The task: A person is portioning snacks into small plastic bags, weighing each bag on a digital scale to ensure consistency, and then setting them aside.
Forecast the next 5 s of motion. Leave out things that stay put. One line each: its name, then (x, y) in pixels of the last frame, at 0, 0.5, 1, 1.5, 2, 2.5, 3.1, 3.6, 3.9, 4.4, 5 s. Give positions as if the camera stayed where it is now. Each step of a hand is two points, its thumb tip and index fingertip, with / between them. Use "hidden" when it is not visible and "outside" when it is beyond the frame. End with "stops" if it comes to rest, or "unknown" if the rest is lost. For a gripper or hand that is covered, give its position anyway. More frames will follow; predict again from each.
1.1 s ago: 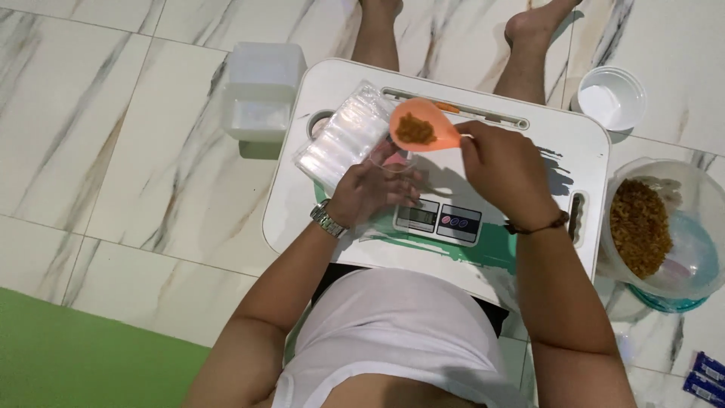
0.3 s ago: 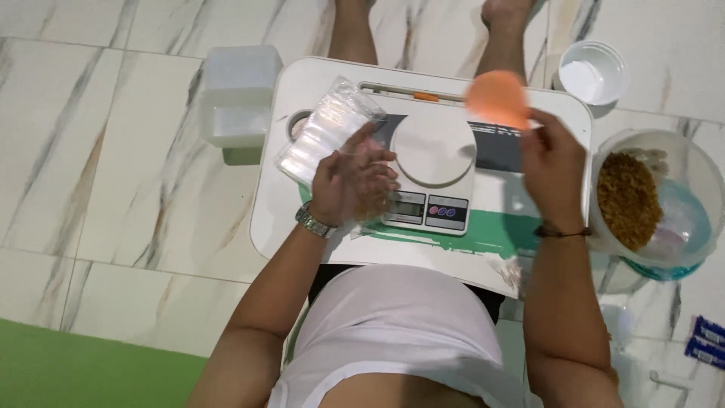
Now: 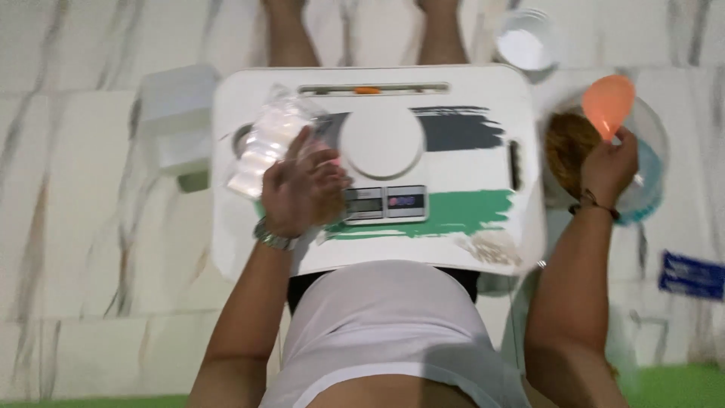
orange plastic scoop: (608, 114) (561, 146) (566, 137) (563, 104) (340, 109) (377, 92) (579, 147) (586, 151) (570, 165) (581, 177) (581, 177)
small clear plastic snack bag: (321, 187) (321, 189) (322, 187) (325, 190) (326, 187) (325, 185) (323, 187) (326, 184) (328, 186) (332, 190) (349, 151)
left hand: (281, 162)/(308, 128) (272, 161)/(302, 126) (272, 161)/(302, 126) (287, 160)/(312, 128) (287, 156)/(318, 127) (291, 156)/(319, 127) (277, 157)/(310, 124) (284, 160)/(314, 124) (284, 162)/(316, 127) (298, 156)/(315, 150) (350, 177)/(345, 164)
right hand: (609, 144)/(611, 129) (572, 163)/(571, 164) (585, 155)/(578, 153) (593, 131)/(582, 120) (390, 117)/(372, 101) (421, 110)/(408, 87) (590, 157)/(587, 165) (608, 157)/(616, 165) (559, 160)/(591, 179) (460, 123)/(462, 102) (355, 173)/(356, 155)

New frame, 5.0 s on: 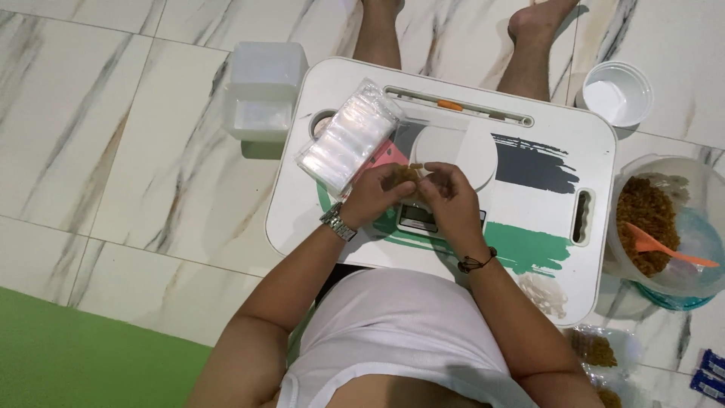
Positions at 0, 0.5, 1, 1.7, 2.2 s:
left hand: (416, 187)/(412, 173) (416, 184)/(411, 186) stops
right hand: (423, 184)/(428, 167) (421, 187)/(424, 200) (421, 188)/(420, 194) (414, 194)/(415, 201) (423, 191)/(425, 187)

